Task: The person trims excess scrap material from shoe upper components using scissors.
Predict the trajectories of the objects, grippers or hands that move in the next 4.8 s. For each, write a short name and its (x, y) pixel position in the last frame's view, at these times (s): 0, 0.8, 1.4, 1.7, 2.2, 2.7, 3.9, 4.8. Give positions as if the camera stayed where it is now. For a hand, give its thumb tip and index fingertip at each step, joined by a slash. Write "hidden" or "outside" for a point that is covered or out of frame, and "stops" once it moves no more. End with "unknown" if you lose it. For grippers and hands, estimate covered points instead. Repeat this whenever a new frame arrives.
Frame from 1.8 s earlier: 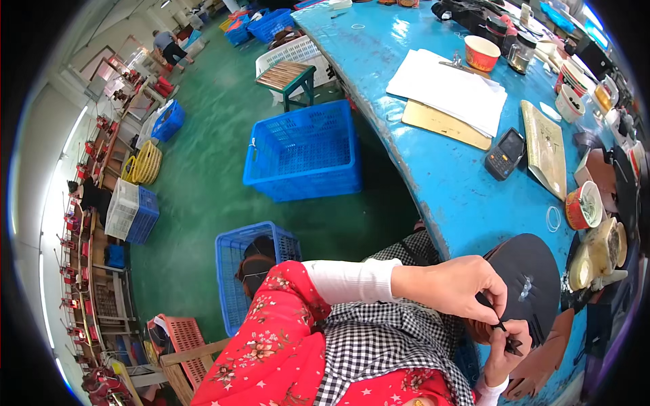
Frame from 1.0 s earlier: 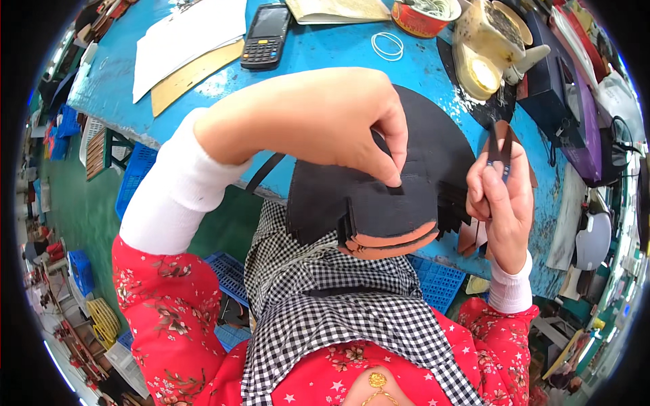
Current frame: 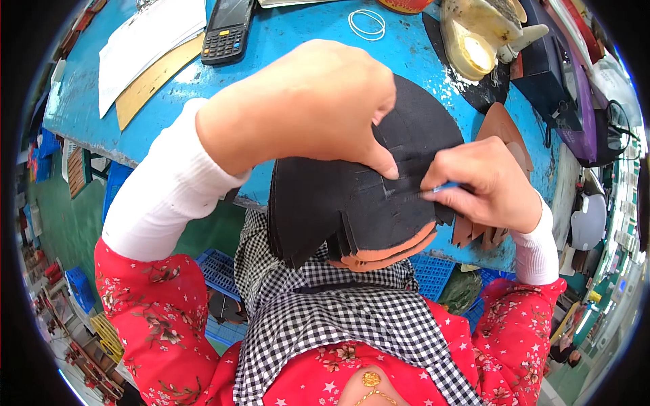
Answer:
small blue-handled snip scissors: (432, 190) (405, 143) (366, 148) (463, 166) (532, 185) (510, 162) (480, 190) (422, 148)
long black tape strip: (389, 181) (366, 117) (241, 90) (321, 46) (344, 65) (356, 64) (386, 157) (380, 120)
brown leather shoe upper with black lining: (376, 171) (376, 171) (376, 171) (505, 152) (483, 187) stops
left hand: (378, 134)/(360, 107) (356, 127)/(355, 114) outside (335, 42)/(315, 38) (357, 76)/(341, 67) (369, 78)/(351, 66) (380, 183)/(376, 166) (376, 137)/(365, 125)
right hand: (432, 197)/(437, 185) (414, 147)/(432, 135) (382, 159)/(382, 135) (546, 181)/(532, 160) (532, 183)/(535, 174) (493, 165)/(510, 165) (472, 199)/(477, 182) (433, 150)/(445, 136)

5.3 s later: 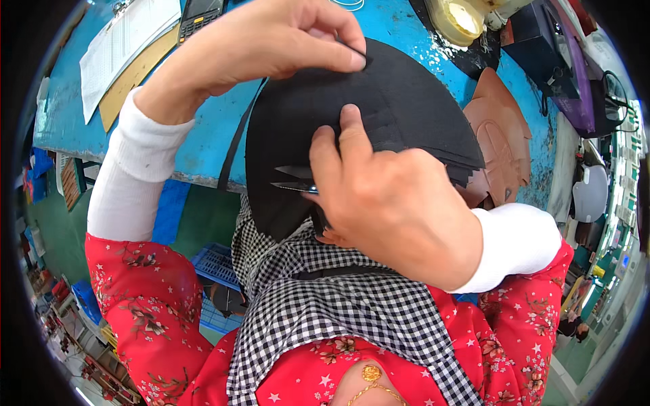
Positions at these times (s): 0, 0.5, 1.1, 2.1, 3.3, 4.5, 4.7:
small blue-handled snip scissors: (308, 182) (451, 159) (557, 150) (412, 118) hidden (400, 145) (407, 137)
long black tape strip: (350, 51) (291, 18) (359, 128) (356, 95) (305, 44) (358, 107) (359, 106)
brown leather shoe upper with black lining: (355, 127) (501, 115) (490, 148) (490, 148) hidden hidden hidden
brown leather shoe upper with black lining: hidden (362, 148) (362, 148) (362, 148) (506, 141) (490, 106) (490, 106)
left hand: (358, 63)/(346, 67) (290, 16)/(271, 25) (360, 159)/(356, 149) (343, 109)/(338, 93) (333, 59)/(313, 56) (340, 115)/(340, 99) (338, 113)/(336, 98)
right hand: (345, 182)/(344, 129) (542, 144)/(530, 120) (557, 149)/(546, 130) (419, 130)/(431, 115) (541, 178)/(532, 156) (412, 152)/(417, 140) (416, 138)/(423, 120)

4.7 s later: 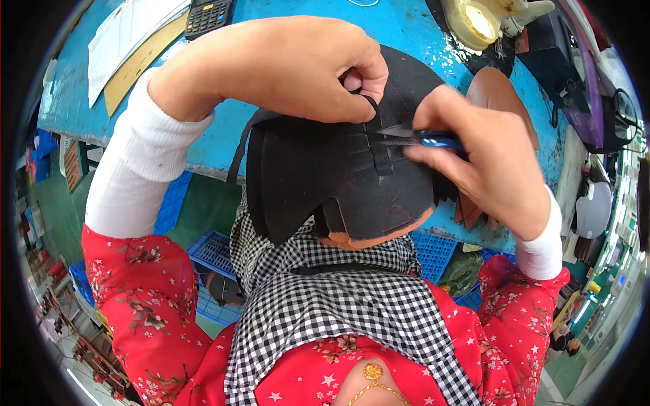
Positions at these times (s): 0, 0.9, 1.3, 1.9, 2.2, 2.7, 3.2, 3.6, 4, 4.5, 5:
small blue-handled snip scissors: (416, 139) (342, 164) (424, 156) (535, 152) (429, 161) (405, 134) (397, 104) (398, 103) (402, 99) (346, 155) (474, 143)
long black tape strip: (370, 104) (212, 79) (327, 54) (365, 115) (365, 114) (357, 91) (354, 76) (341, 72) (355, 85) (356, 44) (233, 64)
brown leather shoe upper with black lining: (364, 150) (364, 150) (513, 140) (489, 196) (489, 196) (489, 196) (489, 196) (489, 196) (489, 196) (489, 196) hidden
brown leather shoe upper with black lining: hidden hidden (360, 147) (360, 147) (360, 147) (360, 147) (360, 147) (360, 147) (360, 147) (360, 147) (453, 72)
left hand: (347, 109)/(346, 95) outside (338, 64)/(319, 56) (358, 142)/(354, 132) (362, 145)/(360, 131) (358, 104)/(345, 85) (350, 95)/(342, 78) (346, 95)/(340, 77) (349, 89)/(338, 78) (363, 51)/(350, 53) outside
right hand: (424, 140)/(434, 123) (371, 159)/(367, 127) (526, 186)/(541, 163) (518, 154)/(523, 127) (435, 170)/(439, 159) (419, 145)/(424, 129) (408, 110)/(426, 97) (404, 111)/(424, 91) (406, 111)/(432, 93) (361, 171)/(369, 128) (461, 118)/(462, 94)

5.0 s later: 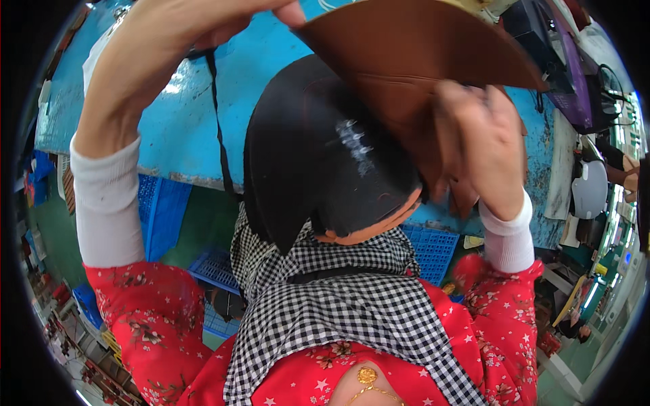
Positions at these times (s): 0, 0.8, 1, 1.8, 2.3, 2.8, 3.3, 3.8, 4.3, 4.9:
small blue-handled snip scissors: (452, 144) (563, 134) (513, 108) (405, 162) (377, 107) (316, 192) (474, 170) (559, 161) (398, 198) (381, 136)
long black tape strip: (214, 91) (341, 128) (343, 136) (321, 109) (321, 103) (320, 87) (213, 123) (349, 133) (330, 122) (331, 110)
brown leather shoe upper with black lining: (427, 76) (478, 140) (478, 140) (478, 140) (478, 140) (478, 140) hidden hidden hidden hidden
brown leather shoe upper with black lining: (343, 150) (343, 150) (343, 150) (343, 150) (343, 150) (343, 150) (475, 89) (487, 137) stops
left hand: outside (345, 160)/(341, 148) (347, 170)/(344, 161) (328, 123)/(318, 103) (316, 116)/(321, 100) (323, 103)/(318, 92) outside (348, 159)/(344, 149) (328, 133)/(322, 115) (327, 129)/(335, 111)
right hand: (437, 121)/(436, 96) (556, 141)/(550, 126) (504, 116)/(494, 91) (409, 158)/(412, 144) (384, 114)/(396, 92) (357, 183)/(343, 143) (493, 136)/(507, 94) (559, 163)/(549, 140) (409, 196)/(407, 183) (388, 140)/(401, 120)

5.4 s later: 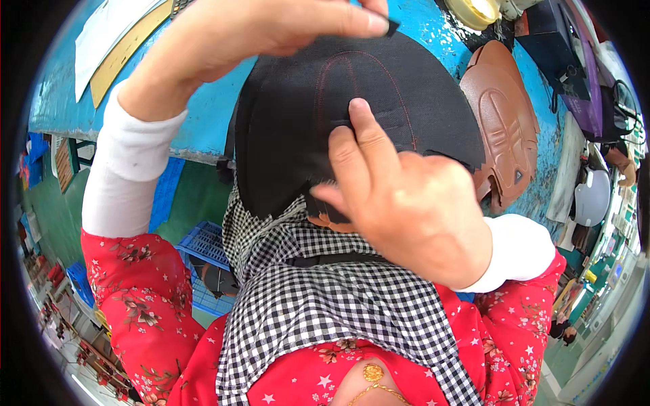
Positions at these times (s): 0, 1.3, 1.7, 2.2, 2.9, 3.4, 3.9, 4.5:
small blue-handled snip scissors: hidden (391, 145) (386, 113) (394, 80) hidden hidden (579, 156) (425, 167)
long black tape strip: (386, 26) (337, 76) (333, 69) (335, 48) (219, 20) outside (365, 91) (354, 72)
brown leather shoe upper with black lining: hidden (342, 127) (342, 127) (342, 127) (342, 127) (525, 118) (505, 123) (505, 123)
left hand: (385, 26)/(385, 28) (340, 83)/(319, 63) (343, 88)/(319, 75) (336, 70)/(331, 54) outside outside (365, 123)/(359, 114) (362, 93)/(343, 71)
right hand: (360, 176)/(362, 136) (414, 154)/(418, 137) (410, 118)/(409, 101) (407, 92)/(418, 70) (322, 132)/(337, 106) (548, 156)/(542, 139) (579, 154)/(571, 136) (438, 164)/(441, 149)

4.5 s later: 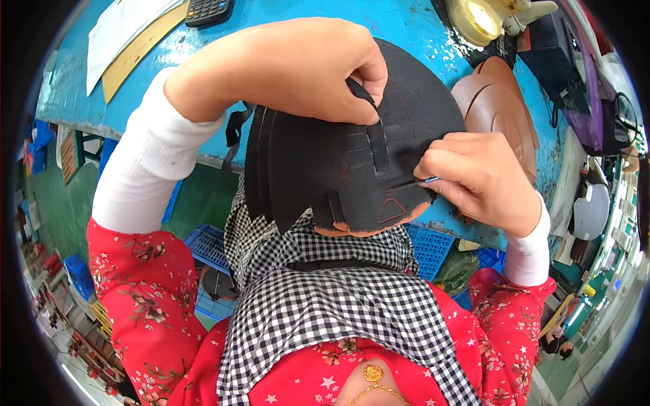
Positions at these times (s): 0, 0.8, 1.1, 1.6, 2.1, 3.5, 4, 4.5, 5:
small blue-handled snip scissors: (418, 183) (423, 114) (321, 187) (398, 125) (445, 89) (543, 183) (457, 237) (376, 274) hidden
long black tape strip: (362, 95) (360, 67) (349, 55) (322, 113) (332, 119) (392, 195) (250, 222) (336, 266) (336, 199)
brown leather shoe upper with black lining: (368, 140) (368, 140) (368, 140) (519, 131) (513, 126) (512, 148) stops
left hand: (367, 115)/(352, 94) (368, 86)/(362, 76) (372, 67)/(365, 63) (346, 118)/(342, 112) (351, 125)/(346, 121) (263, 227)/(262, 226) (94, 242)/(109, 252) (289, 272)/(292, 213) (236, 220)/(239, 205)
right hand: (430, 180)/(433, 167) (420, 126)/(436, 106) (346, 184)/(362, 138) (553, 166)/(543, 159) (457, 101)/(459, 80) (525, 176)/(511, 189) (556, 171)/(553, 173) (361, 277)/(354, 268) (559, 179)/(554, 182)

